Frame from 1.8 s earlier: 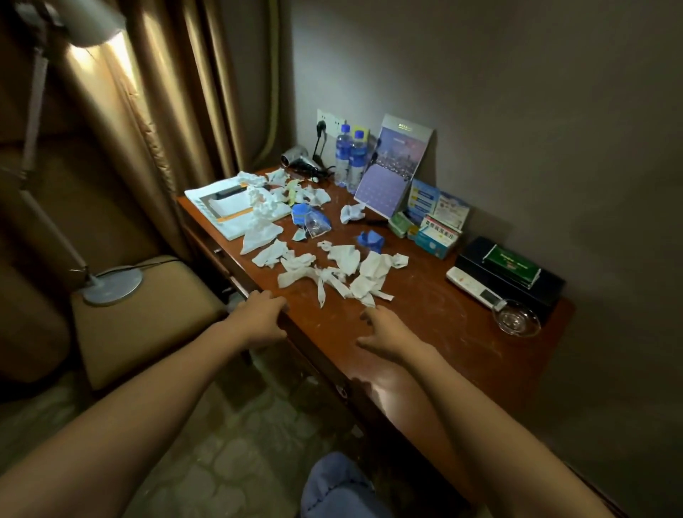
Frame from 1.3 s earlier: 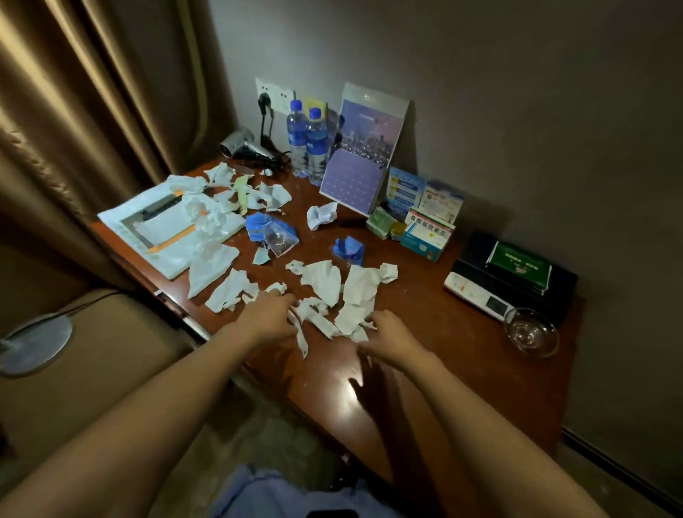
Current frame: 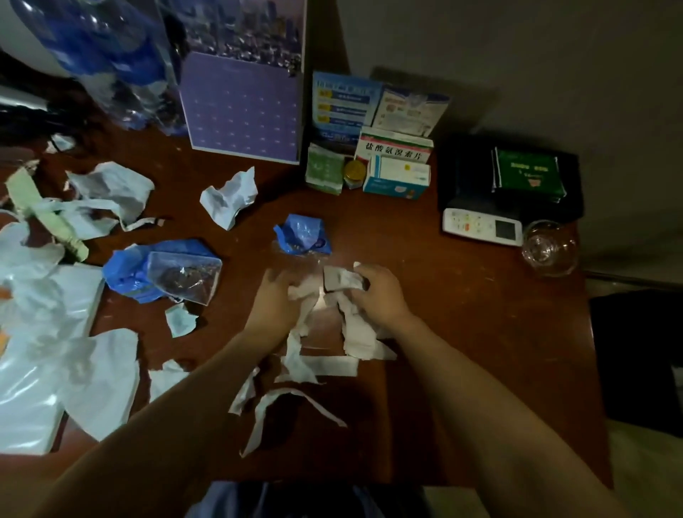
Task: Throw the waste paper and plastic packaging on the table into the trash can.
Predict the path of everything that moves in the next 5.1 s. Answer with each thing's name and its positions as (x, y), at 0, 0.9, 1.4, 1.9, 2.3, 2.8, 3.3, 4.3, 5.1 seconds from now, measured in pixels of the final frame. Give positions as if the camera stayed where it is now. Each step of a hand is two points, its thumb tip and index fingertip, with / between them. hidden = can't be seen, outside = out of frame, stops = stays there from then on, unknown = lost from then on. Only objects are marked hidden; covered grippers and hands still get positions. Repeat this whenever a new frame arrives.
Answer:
bunch of white tissue: (354, 312) (401, 300) (423, 310) (452, 336) (629, 411) outside outside outside outside
white tissue piece: (304, 290) (367, 305) (372, 300) (379, 294) (571, 344) outside outside outside outside
left hand: (299, 287)/(297, 279) (390, 331)/(362, 281) (372, 320)/(353, 287) (401, 306)/(382, 284) (587, 345)/(564, 336) outside outside outside outside
right hand: (349, 289)/(347, 275) (426, 293)/(428, 279) (454, 307)/(444, 303) (461, 315)/(472, 328) (646, 406)/(663, 403) outside outside outside outside

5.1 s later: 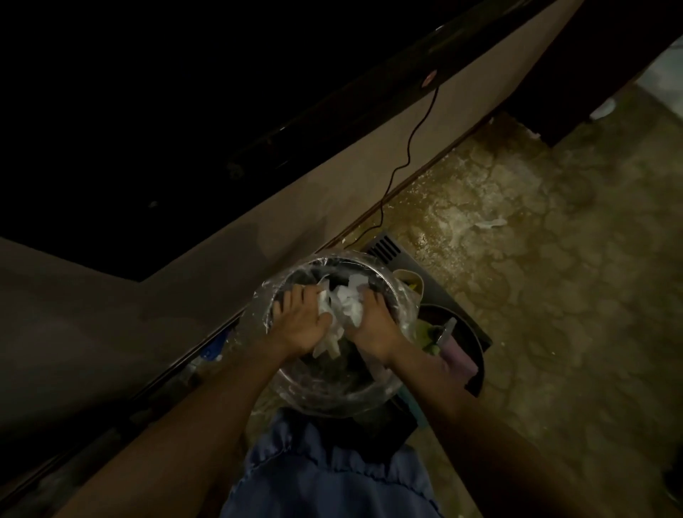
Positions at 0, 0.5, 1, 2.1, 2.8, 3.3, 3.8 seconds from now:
bunch of white tissue: (348, 301) (359, 347) (359, 347) hidden hidden hidden hidden
left hand: (328, 309)/(318, 282) (338, 288)/(316, 269) outside/(271, 478) unknown
right hand: (333, 321)/(360, 282) (378, 337)/(385, 282) (386, 506)/(378, 436) unknown

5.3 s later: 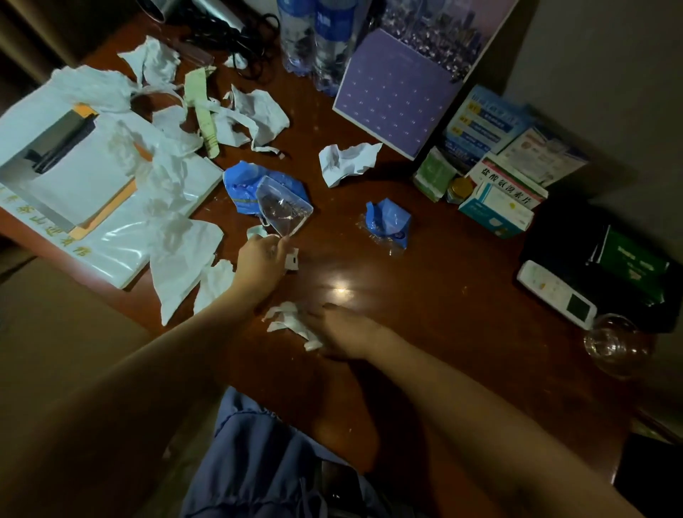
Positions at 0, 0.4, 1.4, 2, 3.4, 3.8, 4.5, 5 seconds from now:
torn white paper strips: (288, 260) (297, 254) (339, 232) (514, 321) outside outside outside outside
small blue plastic wrapper: (387, 222) (387, 222) (405, 231) (613, 355) outside outside outside outside
left hand: (283, 233)/(286, 244) (293, 230)/(294, 243) (339, 199)/(340, 215) (570, 280)/(556, 292) outside outside outside outside
right hand: (315, 348)/(296, 310) (325, 322)/(311, 311) (404, 241)/(403, 236) (612, 364)/(613, 358) outside outside outside outside

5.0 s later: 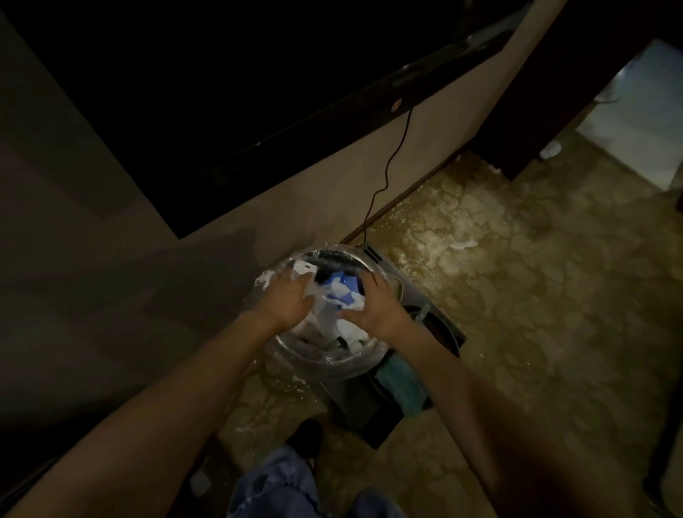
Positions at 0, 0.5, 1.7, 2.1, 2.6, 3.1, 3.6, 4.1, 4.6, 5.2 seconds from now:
torn white paper strips: (304, 280) (276, 284) stops
left hand: (312, 291)/(307, 265) (305, 351)/(299, 318) unknown
right hand: (336, 310)/(356, 269) (385, 357)/(392, 307) unknown

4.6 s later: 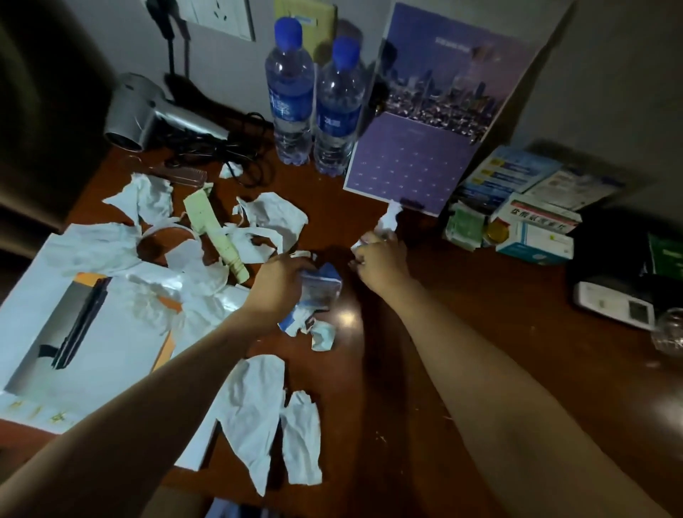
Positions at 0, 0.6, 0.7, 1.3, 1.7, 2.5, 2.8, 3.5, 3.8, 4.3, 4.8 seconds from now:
blue and clear plastic packaging: (315, 290) (270, 334) (272, 338) (272, 377) (428, 440) outside outside outside outside outside outside
crumpled white paper: (384, 224) (351, 303) (363, 316) (446, 401) (515, 472) outside outside outside outside outside outside
small pale blue scrap: (322, 335) (322, 335) (322, 335) (324, 370) (513, 404) outside outside hidden hidden hidden hidden
left hand: (295, 268)/(312, 264) (277, 292)/(281, 292) (275, 295)/(283, 296) (305, 326)/(291, 339) (465, 385)/(458, 402) outside outside outside outside outside outside
right hand: (353, 258)/(357, 254) (349, 311)/(342, 285) (325, 348)/(321, 302) (336, 366)/(326, 352) (541, 430)/(528, 419) outside outside outside outside outside outside

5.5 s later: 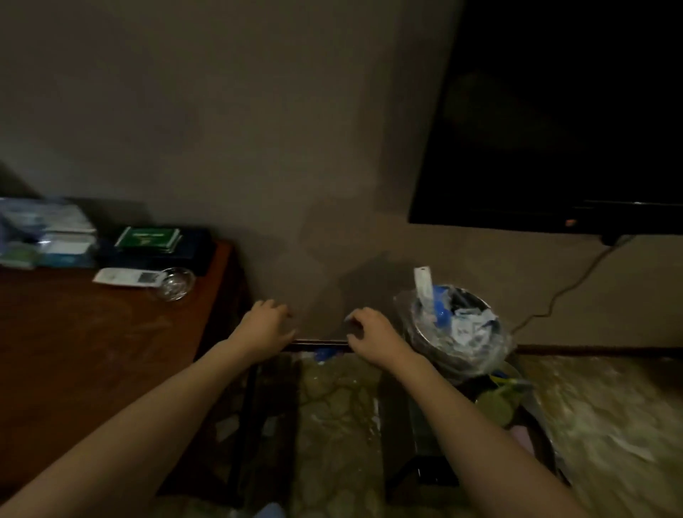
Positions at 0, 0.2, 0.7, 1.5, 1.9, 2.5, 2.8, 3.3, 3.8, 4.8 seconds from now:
left hand: (300, 327)/(294, 310) (194, 368)/(190, 345) outside outside outside outside outside outside outside outside
right hand: (347, 332)/(343, 317) (253, 350)/(250, 333) outside outside outside outside outside outside outside outside

